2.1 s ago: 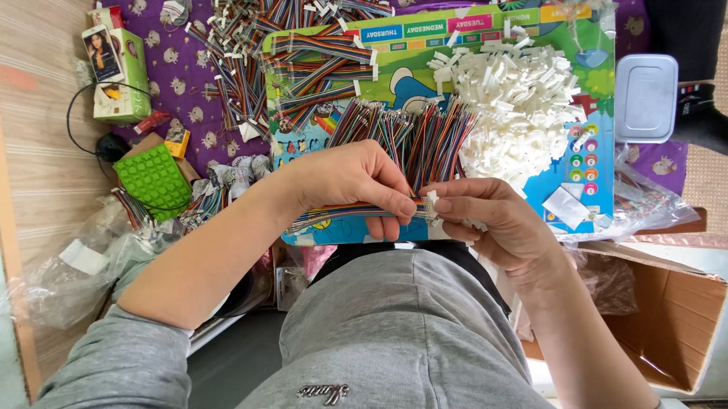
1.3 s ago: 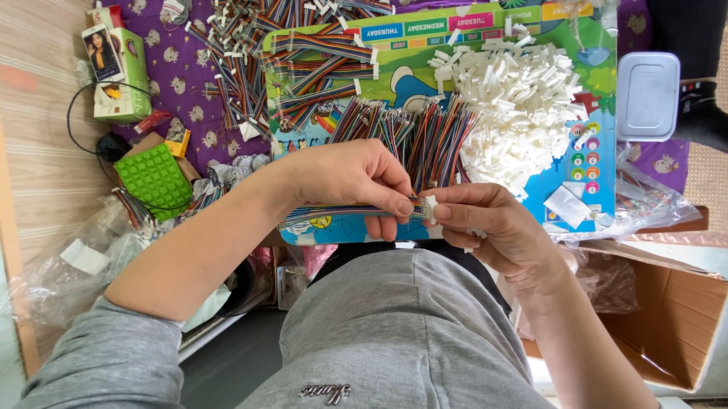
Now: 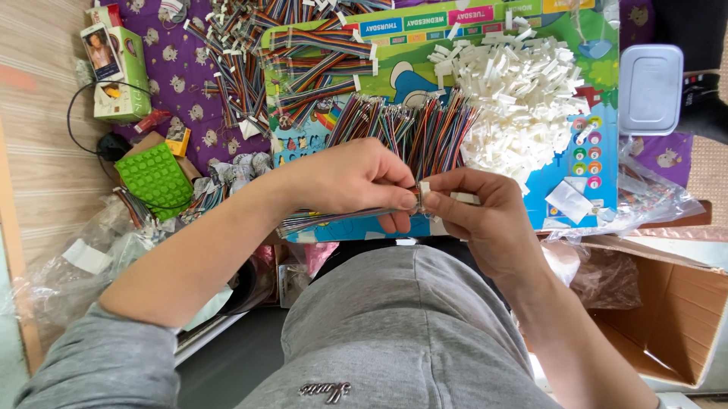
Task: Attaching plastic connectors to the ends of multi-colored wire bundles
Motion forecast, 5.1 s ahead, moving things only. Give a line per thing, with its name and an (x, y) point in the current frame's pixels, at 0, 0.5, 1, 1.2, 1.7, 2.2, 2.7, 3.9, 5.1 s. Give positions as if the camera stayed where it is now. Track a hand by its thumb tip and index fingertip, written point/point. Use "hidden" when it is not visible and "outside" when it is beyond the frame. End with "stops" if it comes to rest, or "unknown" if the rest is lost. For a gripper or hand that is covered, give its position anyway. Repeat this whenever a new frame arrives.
multi-colored wire ribbon: (350, 215) (352, 207) (353, 173) (352, 172) (308, 67) (313, 76) stops
white plastic connector: (424, 192) (424, 187) (435, 174) (433, 176) (394, 123) (355, 70) stops
multi-colored wire ribbon: hidden hidden hidden hidden (396, 158) (412, 138) (391, 137) (391, 214) (376, 221)
handful of white connectors: (464, 199) (461, 195) (471, 212) (470, 214) (446, 198) (457, 228) hidden hidden hidden
left hand: (413, 205)/(417, 220) (411, 195)/(405, 217) (417, 181)/(418, 175) (417, 180)/(419, 176) (365, 73)/(367, 70) (426, 189)/(442, 196) (385, 78)/(400, 78) (432, 190)/(430, 196) (428, 194)/(426, 204)
right hand: (425, 200)/(424, 188) (422, 196)/(423, 186) (436, 184)/(433, 182) (433, 183)/(428, 183) (401, 200)/(414, 186) (425, 193)/(418, 198) (410, 211)/(414, 234) (430, 143)/(417, 158) (429, 149)/(424, 159)

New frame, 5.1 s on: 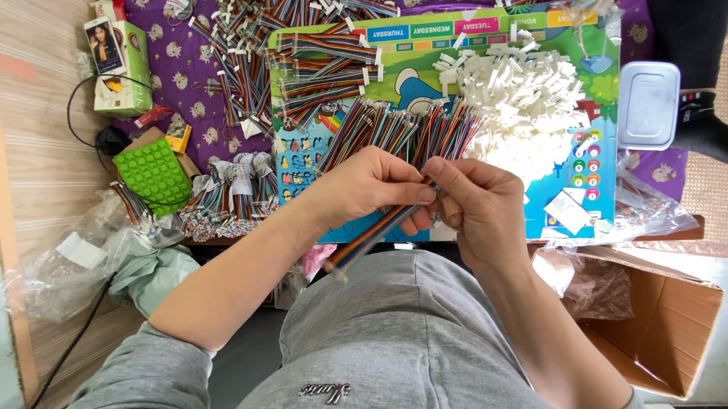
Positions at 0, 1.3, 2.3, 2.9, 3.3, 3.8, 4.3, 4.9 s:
multi-colored wire ribbon: (381, 226) (373, 226) (355, 217) (349, 219) (349, 227) (350, 212) (359, 204) (353, 201)
white plastic connector: hidden hidden (434, 215) (427, 212) (422, 209) (419, 211) (431, 203) (428, 194)
handful of white connectors: hidden (458, 240) (479, 244) (473, 212) (467, 214) (464, 217) (473, 205) (468, 204)
left hand: (434, 201)/(432, 211) (421, 225)/(423, 225) (414, 229)/(415, 231) (406, 224)/(413, 228) (411, 221)/(414, 229) (405, 217)/(404, 228) (408, 186)/(410, 207) (415, 196)/(406, 217)
right hand: (436, 157)/(430, 166) (428, 223)/(419, 207) (440, 224)/(430, 200) (433, 216)/(427, 200) (420, 216)/(422, 205) (416, 216)/(419, 205) (430, 206)/(431, 198) (425, 202)/(426, 194)

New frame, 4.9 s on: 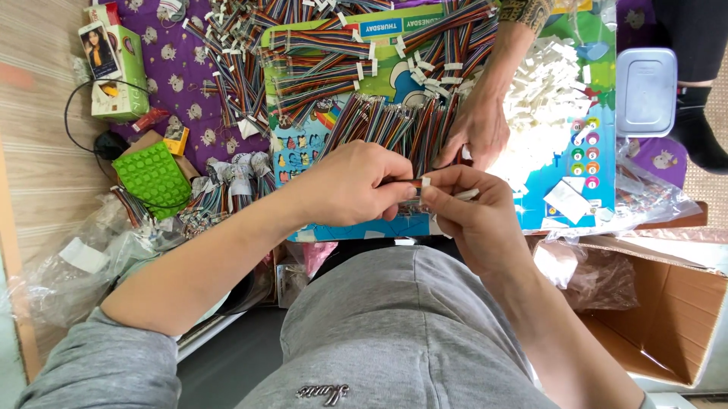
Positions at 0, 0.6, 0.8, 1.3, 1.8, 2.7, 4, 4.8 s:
multi-colored wire ribbon: (350, 195) (349, 191) (328, 137) (314, 58) stops
white plastic connector: (425, 186) (419, 178) (396, 135) (350, 29) stops
handful of white connectors: (466, 195) (463, 191) (479, 174) (472, 184) (467, 190) hidden hidden hidden
left hand: (412, 189)/(403, 210) (410, 188)/(397, 208) (384, 144)/(380, 159) (437, 195)/(438, 133) (443, 189)/(428, 164) (444, 164)/(429, 168) (442, 161)/(425, 144) (456, 169)/(451, 167)
right hand: (423, 195)/(424, 187) (417, 186)/(420, 181) (442, 156)/(431, 158) (537, 190)/(512, 217) (447, 187)/(463, 177) (459, 173)/(457, 178) (471, 169)/(468, 187) (494, 175)/(488, 179)

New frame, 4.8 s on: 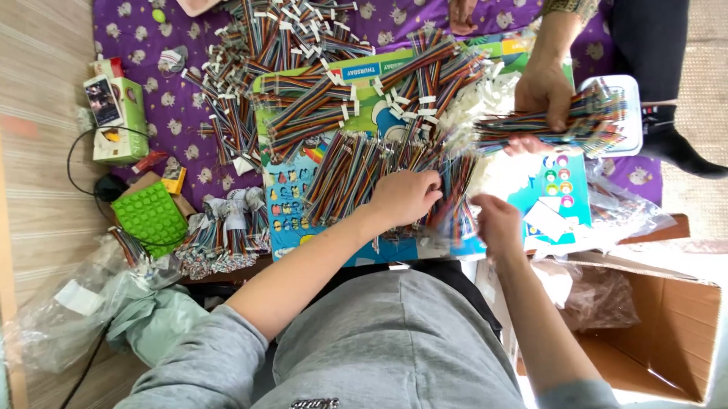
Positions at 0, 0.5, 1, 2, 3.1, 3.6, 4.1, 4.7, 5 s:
multi-colored wire ribbon: hidden hidden hidden (365, 197) (384, 225) (372, 231) (372, 234) (358, 223) (344, 225)
left hand: (438, 193)/(434, 192) (423, 187)/(421, 173) (391, 238)/(365, 225) (368, 220)/(363, 212) (418, 194)/(418, 199) (413, 202)/(414, 204) (408, 206)/(412, 205) (401, 193)/(402, 199) (387, 208)/(394, 217)
right hand: (476, 197)/(471, 201) (436, 152)/(436, 157) (485, 162)/(473, 187) (372, 216)/(359, 221) (412, 153)/(397, 175) (413, 158)/(411, 189) (416, 163)/(413, 197) (421, 158)/(396, 170) (420, 194)/(402, 185)

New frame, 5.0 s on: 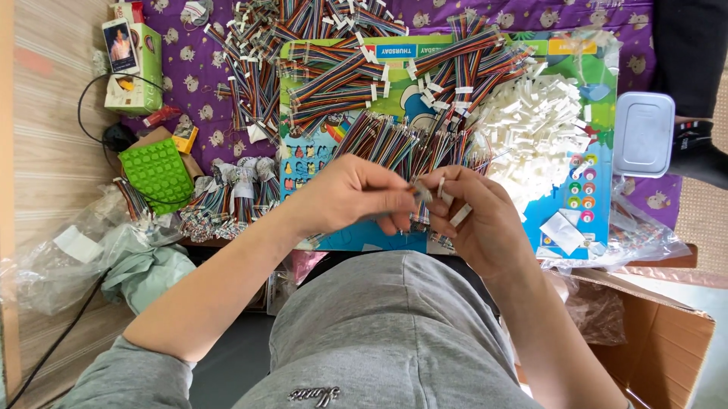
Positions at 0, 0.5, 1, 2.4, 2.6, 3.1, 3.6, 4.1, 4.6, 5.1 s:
multi-colored wire ribbon: (366, 212) (362, 219) (353, 223) (346, 222) (348, 223) (347, 225) (348, 227) (348, 226) (348, 222) (345, 218)
white plastic connector: (441, 187) (442, 208) (430, 211) (418, 216) (420, 216) (417, 217) stops
handful of white connectors: (460, 215) (458, 211) (468, 234) (459, 214) (457, 214) (455, 213) (454, 211) (453, 207) (453, 209) (452, 217)
left hand: (415, 201)/(419, 211) (416, 222)/(420, 226) (406, 227)/(406, 231) stops
right hand: (445, 190)/(428, 178) (424, 220)/(417, 197) (436, 220)/(428, 209) (420, 222)/(418, 208) (422, 222)/(419, 212) (418, 225)/(416, 212) (416, 222)/(413, 213) (414, 215)/(414, 207) (420, 218)/(415, 217) (410, 217)/(410, 211)

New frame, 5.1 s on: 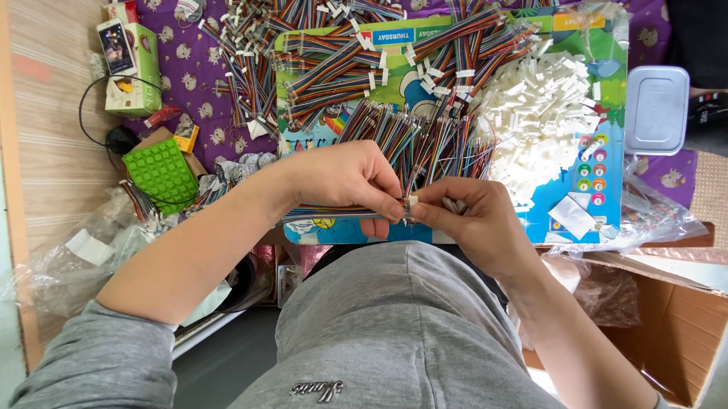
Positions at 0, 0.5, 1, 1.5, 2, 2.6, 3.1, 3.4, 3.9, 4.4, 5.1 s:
multi-colored wire ribbon: (344, 211) (347, 204) (350, 200) (349, 202) (347, 189) (355, 155) (357, 153) (356, 154) (356, 140) (354, 138) (350, 147)
white plastic connector: (412, 204) (419, 194) (421, 187) (416, 186) (422, 185) (436, 171) (436, 171) (432, 172) (433, 168) (430, 169) (426, 171)
left hand: (401, 217)/(406, 222) (400, 200)/(403, 220) (403, 191)/(401, 220) (402, 195)/(397, 218) (404, 180)/(407, 192) (417, 182)/(410, 184) (412, 179)/(404, 184) (408, 178)/(401, 182) (409, 170)/(396, 175) (405, 170)/(392, 177) (406, 175)/(393, 185)
right hand: (410, 207)/(409, 201) (418, 198)/(419, 188) (419, 194)/(418, 188) (416, 192)/(414, 186) (421, 186)/(417, 184) (441, 178)/(434, 179) (438, 176)/(431, 173) (434, 176)/(429, 176) (432, 171)/(429, 169) (431, 171)/(427, 171) (428, 175)/(423, 173)

